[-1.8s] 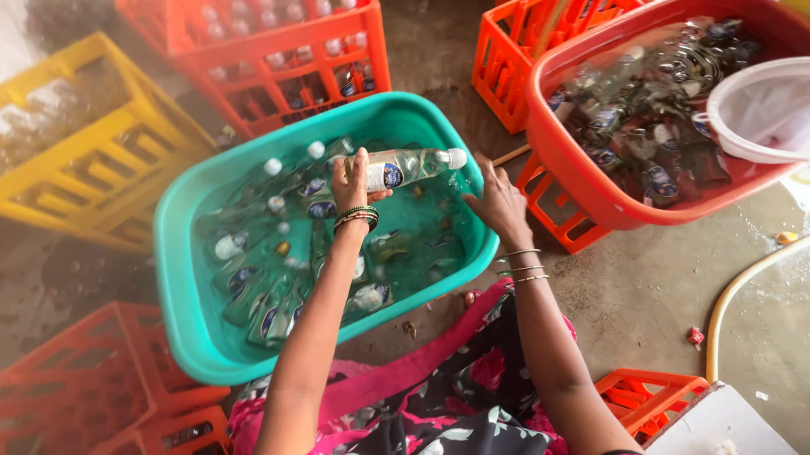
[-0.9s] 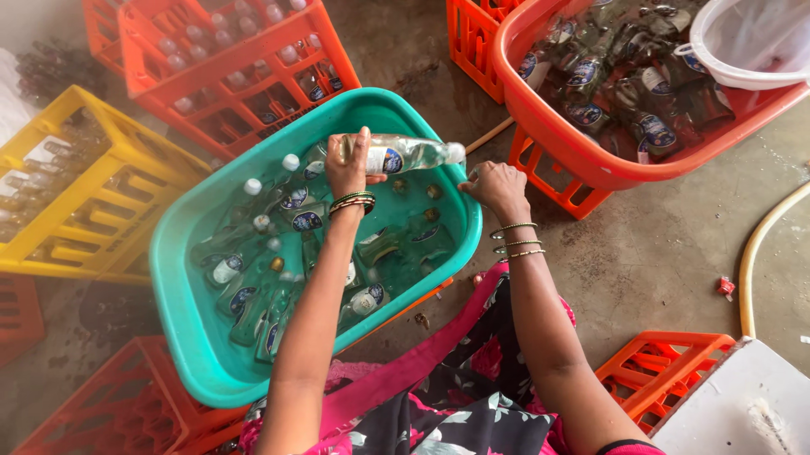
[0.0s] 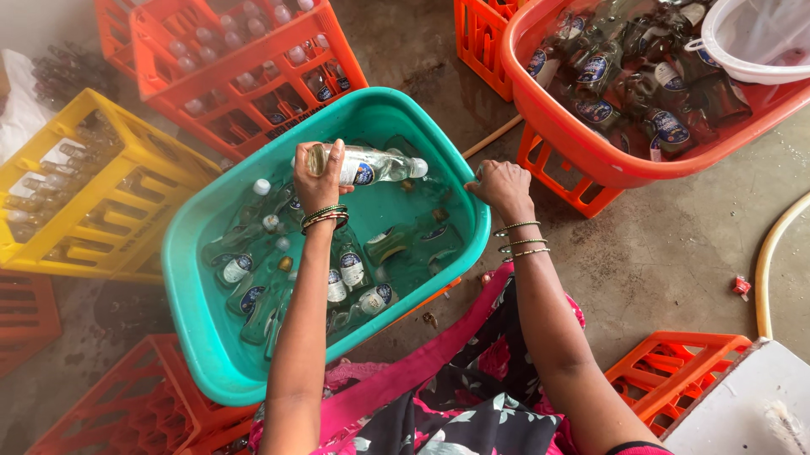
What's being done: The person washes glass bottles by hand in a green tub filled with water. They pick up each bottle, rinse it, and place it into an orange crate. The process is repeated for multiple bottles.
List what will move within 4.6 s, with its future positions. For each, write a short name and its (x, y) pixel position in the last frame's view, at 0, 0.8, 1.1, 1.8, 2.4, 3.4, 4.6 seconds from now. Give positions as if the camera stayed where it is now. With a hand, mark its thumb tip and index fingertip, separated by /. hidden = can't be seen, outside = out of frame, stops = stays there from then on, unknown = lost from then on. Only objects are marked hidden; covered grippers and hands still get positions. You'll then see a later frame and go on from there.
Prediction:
clear glass bottle with white cap and blue label: (367, 166) (388, 182) (384, 194) (378, 191) (377, 193) (374, 193) (368, 191)
left hand: (339, 143)/(326, 149) (334, 178)/(358, 184) (338, 184)/(343, 185) (333, 178)/(338, 179) (334, 181)/(337, 181) (332, 179)/(334, 178) (326, 177)/(328, 177)
right hand: (466, 189)/(481, 179) (459, 168)/(475, 158) (432, 166)/(432, 165) (427, 168)/(428, 165) (426, 171)/(428, 170) (424, 172)/(427, 171) (417, 174)/(419, 173)

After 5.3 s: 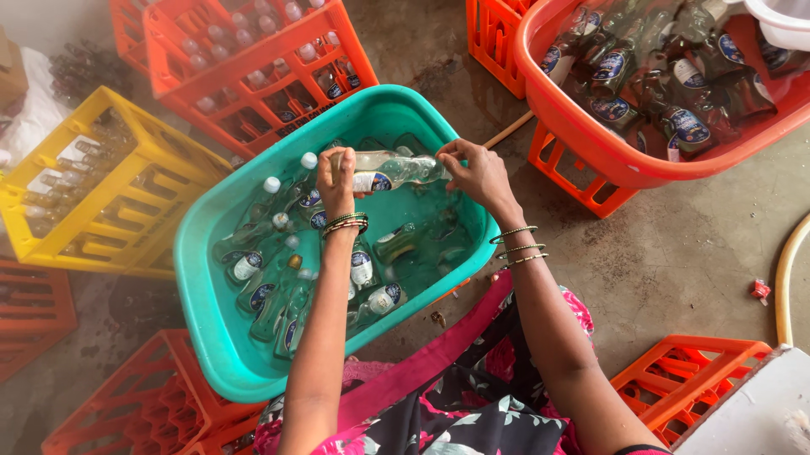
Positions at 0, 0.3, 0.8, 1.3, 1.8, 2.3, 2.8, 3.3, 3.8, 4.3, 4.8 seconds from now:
clear glass bottle with white cap and blue label: (386, 171) (403, 156) (416, 148) (419, 144) (420, 140) (421, 133) (419, 143) (404, 164) (394, 220) (401, 210) (399, 212)
left hand: (346, 152)/(346, 153) (367, 132)/(367, 135) (380, 121)/(378, 124) (386, 117)/(382, 119) (389, 110)/(384, 113) (396, 101)/(390, 104) (393, 94)/(381, 117) (359, 130)/(363, 143) (391, 237)/(377, 204) (392, 227)/(368, 192) (386, 223)/(369, 197)
right hand: (442, 157)/(442, 159) (462, 146)/(462, 146) (474, 140)/(474, 144) (479, 139)/(477, 142) (479, 138)/(478, 141) (482, 136)/(479, 139) (473, 147)/(468, 155) (459, 153)/(456, 157) (439, 204)/(426, 193) (426, 212)/(427, 183) (423, 215)/(426, 182)

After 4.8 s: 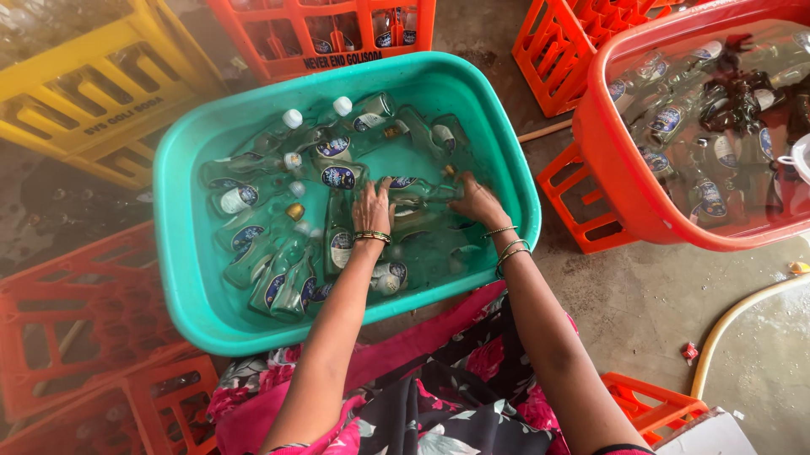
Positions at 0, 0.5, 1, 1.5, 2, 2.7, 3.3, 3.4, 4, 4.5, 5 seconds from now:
clear glass bottle with white cap and blue label: (415, 191) (412, 188) (410, 184) (409, 182) (410, 182) (410, 181) (410, 180) (410, 180) (485, 171) (498, 208) (500, 194)
left hand: (396, 197)/(390, 165) (398, 199)/(390, 166) (395, 197)/(388, 167) (393, 198)/(386, 175) (393, 197)/(385, 176) (392, 198)/(384, 177) (392, 197)/(386, 175) (394, 198)/(385, 176) (445, 137)/(467, 102) (471, 84)/(504, 42) (483, 120)/(524, 84)
right hand: (439, 202)/(452, 170) (432, 201)/(443, 169) (444, 203)/(451, 180) (441, 207)/(449, 179) (438, 207)/(446, 180) (438, 208)/(447, 185) (436, 206)/(445, 182) (437, 207)/(445, 183) (500, 133)/(515, 133) (500, 159)/(518, 155) (505, 136)/(518, 142)

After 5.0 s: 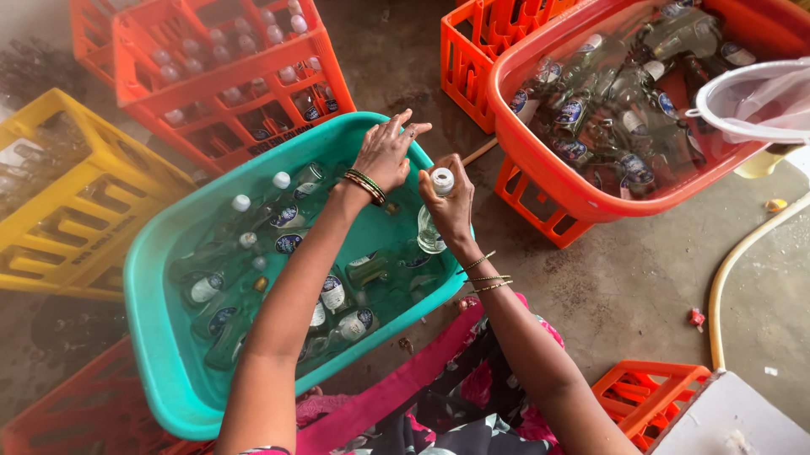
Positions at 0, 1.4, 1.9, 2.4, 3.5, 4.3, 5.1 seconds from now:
clear glass bottle with white cap and blue label: (433, 221) (409, 224) (378, 203) (390, 204) (432, 142) (440, 132) (441, 124)
left hand: (406, 160)/(428, 121) (399, 261)/(390, 207) (319, 212)/(354, 214) (335, 208)/(370, 212) (397, 117)/(390, 114) (413, 93)/(396, 98) (427, 75)/(403, 73)
right hand: (420, 169)/(433, 171) (460, 155)/(450, 162) (414, 176)/(417, 161) (427, 171)/(432, 166) (488, 145)/(491, 128) (495, 140)/(496, 139) (495, 144)/(494, 141)

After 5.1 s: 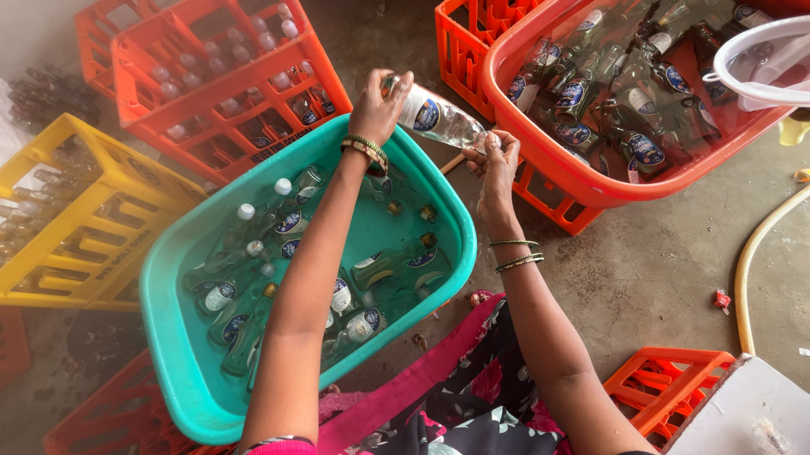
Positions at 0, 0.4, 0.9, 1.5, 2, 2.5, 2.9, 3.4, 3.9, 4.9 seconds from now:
clear glass bottle with white cap and blue label: (437, 116) (441, 105) (438, 105) (434, 108) (423, 123) (423, 129) (428, 138) (421, 127) (423, 120) (434, 110)
left hand: (417, 67)/(394, 67) (427, 50)/(404, 44) (422, 51)/(400, 43) (414, 45)/(395, 42) (389, 72)/(378, 96) (379, 86)/(381, 112) (381, 106)/(395, 127) (375, 87)/(380, 110) (379, 76)/(380, 87) (400, 64)/(384, 66)

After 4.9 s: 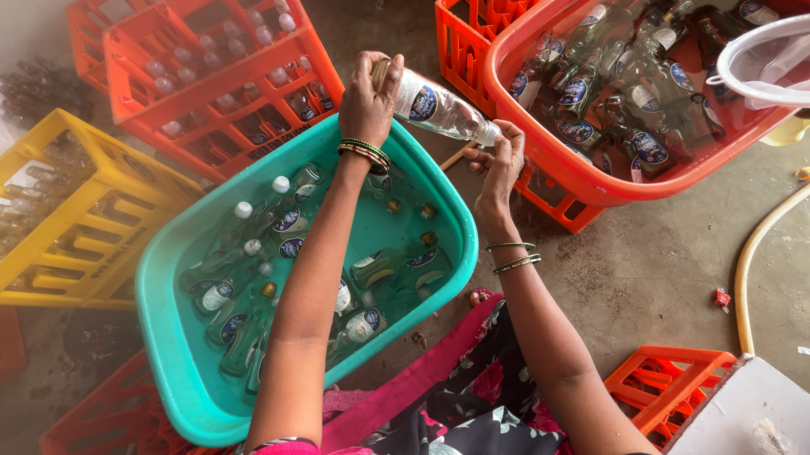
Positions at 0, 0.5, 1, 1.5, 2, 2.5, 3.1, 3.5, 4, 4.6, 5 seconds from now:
clear glass bottle with white cap and blue label: (435, 106) (435, 106) (425, 131) (425, 106) (427, 104) (393, 116) (363, 137) (353, 129) (314, 160) (109, 337) (168, 416)
left hand: (401, 59)/(385, 61) (400, 62)/(386, 63) (369, 99)/(383, 118) (385, 69)/(375, 61) (396, 65)/(380, 53) (354, 67)/(346, 87) (313, 85)/(307, 133) (352, 153)/(305, 110) (338, 176)/(345, 162) (145, 350)/(120, 355) (178, 402)/(153, 425)
right hand: (501, 137)/(495, 125) (502, 135)/(497, 123) (492, 127)/(490, 114) (496, 130)/(491, 113) (496, 132)/(491, 115) (475, 133)/(450, 146) (435, 144)/(414, 175) (414, 156)/(397, 185) (382, 183)/(377, 220) (385, 259)/(382, 247) (371, 278)/(356, 265)

